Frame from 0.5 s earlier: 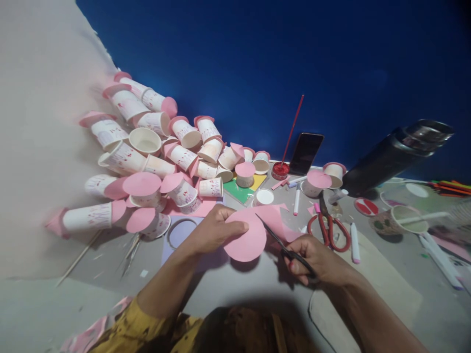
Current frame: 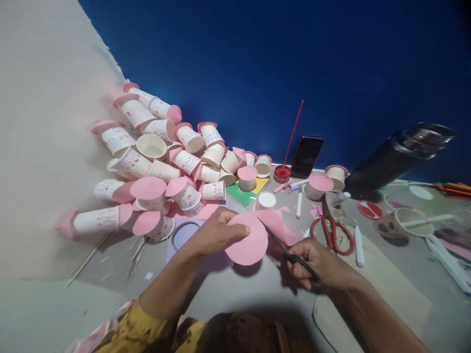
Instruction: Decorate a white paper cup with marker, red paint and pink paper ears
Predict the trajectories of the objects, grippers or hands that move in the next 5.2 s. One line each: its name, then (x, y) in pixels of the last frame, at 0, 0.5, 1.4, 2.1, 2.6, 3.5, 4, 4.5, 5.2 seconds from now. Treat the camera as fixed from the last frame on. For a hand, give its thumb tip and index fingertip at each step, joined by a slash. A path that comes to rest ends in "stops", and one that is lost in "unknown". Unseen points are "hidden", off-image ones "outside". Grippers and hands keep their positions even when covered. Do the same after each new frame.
pink paper circle: (247, 239) (245, 245) (246, 244) (246, 244) (246, 245) (240, 246) (246, 252) (247, 255) (250, 252)
pink paper sheet with curved cutout: (278, 227) (282, 234) (285, 235) (285, 235) (286, 236) (280, 238) (277, 231) (279, 249) (280, 247)
left hand: (252, 233)/(232, 238) (251, 239)/(236, 243) (253, 237)/(242, 241) (252, 238)/(243, 243) (253, 238)/(244, 244) (246, 241)/(237, 245) (253, 246)/(252, 247) (260, 243)/(254, 252) (263, 242)/(256, 249)
right hand: (285, 273)/(297, 280) (284, 279)/(298, 283) (285, 278)/(298, 284) (286, 278)/(303, 285) (287, 279)/(301, 287) (298, 287)/(294, 292) (303, 287)/(296, 292) (300, 292)/(295, 290) (300, 282)/(291, 285)

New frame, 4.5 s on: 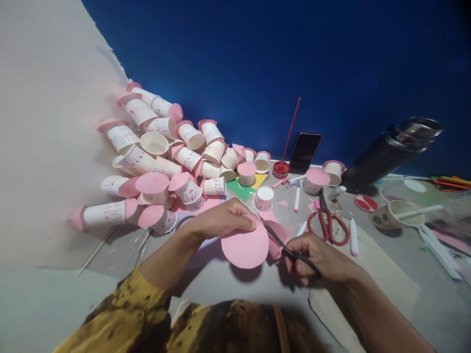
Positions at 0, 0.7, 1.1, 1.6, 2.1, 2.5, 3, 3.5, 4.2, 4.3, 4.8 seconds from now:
black-handled scissors: (287, 250) (287, 248) (287, 248) (287, 248) (285, 248) (284, 250) (284, 251) (284, 255) (303, 213) (304, 212) (309, 206)
pink paper circle: (246, 242) (249, 240) (248, 240) (247, 241) (244, 239) (242, 241) (241, 242) (238, 250) (276, 225) (279, 221) (274, 215)
pink paper sheet with curved cutout: (276, 238) (276, 236) (275, 235) (274, 235) (273, 235) (271, 235) (271, 236) (270, 237) (262, 269) stops
left hand: (258, 231)/(253, 240) (261, 231)/(254, 237) (261, 230)/(250, 237) (259, 231)/(252, 239) (256, 229)/(247, 237) (254, 229)/(248, 238) (253, 231)/(246, 240) (253, 241)/(231, 244) (262, 207)/(266, 233) (268, 216)/(268, 234) (272, 224)/(267, 234)
right hand: (294, 274)/(291, 276) (294, 266)/(287, 272) (291, 267)/(289, 270) (289, 269)/(295, 272) (288, 265)/(297, 273) (285, 271)/(292, 273) (282, 272)/(294, 275) (283, 279)/(293, 278) (284, 225)/(293, 224) (286, 222)/(296, 220) (296, 209)/(298, 216)

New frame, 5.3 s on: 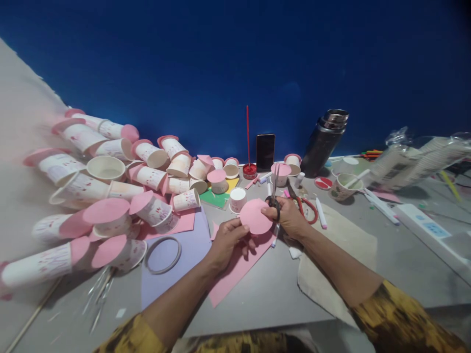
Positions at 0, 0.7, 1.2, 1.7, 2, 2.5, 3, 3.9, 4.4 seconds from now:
black-handled scissors: (274, 199) (272, 198) (268, 205) (267, 206) (267, 207) (264, 210) (261, 213) (268, 208) (271, 209)
pink paper circle: (256, 217) (255, 214) (248, 213) (248, 217) (249, 220) (249, 222) (249, 228) (250, 223) (250, 221)
left hand: (253, 226)/(252, 234) (247, 236)/(242, 200) (244, 227)/(246, 223) (249, 222)/(246, 226) (249, 223)/(240, 215) (249, 223)/(246, 231) (253, 228)/(250, 242) (259, 233)/(254, 237) (254, 231)/(253, 236)
right hand: (257, 211)/(266, 208) (258, 211)/(271, 213) (256, 228)/(256, 209) (253, 220)/(259, 214) (252, 222)/(259, 218) (251, 225)/(259, 223) (251, 230)/(256, 223) (254, 220)/(259, 217) (253, 219)/(260, 214)

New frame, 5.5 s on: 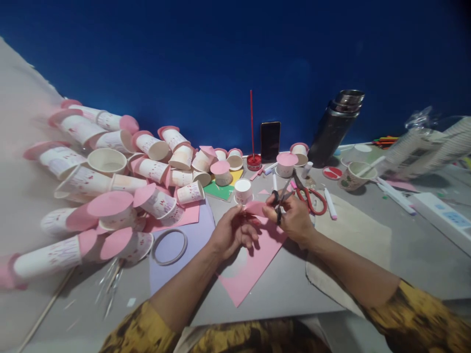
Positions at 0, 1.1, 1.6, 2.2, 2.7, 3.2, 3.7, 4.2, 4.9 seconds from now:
black-handled scissors: (279, 201) (281, 187) (278, 190) (278, 189) (284, 185) (263, 207) (261, 215) stops
pink paper circle: (255, 209) (253, 212) (255, 217) (257, 220) (254, 210) (230, 176) (232, 179) (236, 182) (236, 185)
left hand: (246, 208)/(259, 225) (251, 212)/(245, 217) (249, 213)/(247, 221) (251, 213)/(248, 221) (252, 207)/(245, 217) (224, 177)/(221, 177) (226, 181)/(221, 179) (232, 186)/(225, 180) (230, 185)/(223, 181)
right hand: (265, 208)/(269, 206) (265, 196)/(271, 193) (266, 196)/(270, 200) (265, 194)/(272, 198) (273, 184)/(276, 193) (262, 221)/(258, 222) (252, 231)/(263, 233) (253, 227)/(265, 233) (254, 231)/(270, 233)

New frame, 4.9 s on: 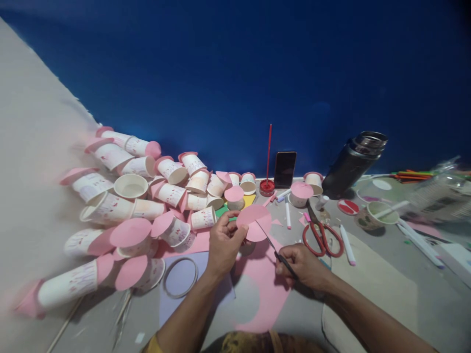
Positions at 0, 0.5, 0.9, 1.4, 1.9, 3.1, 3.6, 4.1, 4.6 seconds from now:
black-handled scissors: (277, 254) (278, 256) (277, 256) (278, 256) (279, 257) (278, 257) (278, 258) (279, 258) (292, 255)
pink paper circle: (254, 223) (253, 223) (252, 223) (253, 223) (254, 224) (253, 224) (252, 224) (253, 225) (271, 244)
left hand: (250, 224)/(241, 215) (249, 224)/(239, 216) (249, 225)/(240, 216) (248, 225)/(240, 217) (249, 227)/(240, 218) (249, 228)/(240, 218) (250, 227)/(240, 219) (251, 227)/(241, 220) (267, 244)/(264, 239)
right hand: (270, 272)/(286, 275) (271, 273)/(287, 276) (271, 271)/(288, 280) (271, 271)/(288, 279) (273, 272)/(287, 280) (272, 275)/(288, 277) (270, 275)/(290, 279) (271, 275)/(288, 279) (275, 263)/(289, 267)

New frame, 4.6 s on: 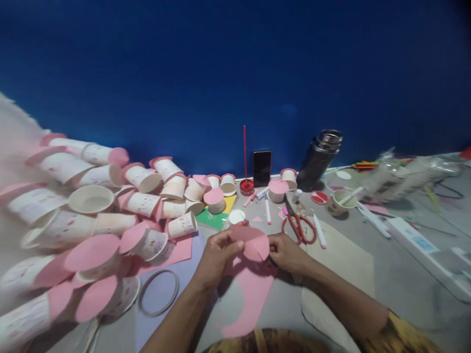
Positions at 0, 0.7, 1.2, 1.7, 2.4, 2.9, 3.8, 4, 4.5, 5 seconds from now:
black-handled scissors: (271, 249) (289, 228) (338, 240) stops
pink paper circle: (250, 242) (252, 236) (243, 231) (244, 241) (256, 254) (256, 264) stops
left hand: (246, 243)/(244, 238) (250, 238)/(242, 244) (253, 240)/(245, 232) (257, 246)/(254, 238) (248, 244)/(244, 247) (255, 250)/(250, 252) (255, 253)/(248, 255) (256, 254)/(250, 253) (255, 254)/(249, 261) (254, 255)/(247, 263)
right hand: (257, 259)/(270, 261) (294, 235)/(288, 224) (347, 253)/(341, 246) (255, 245)/(256, 247) (264, 239)/(262, 240) (260, 249)/(254, 252) (260, 250)/(261, 257) stops

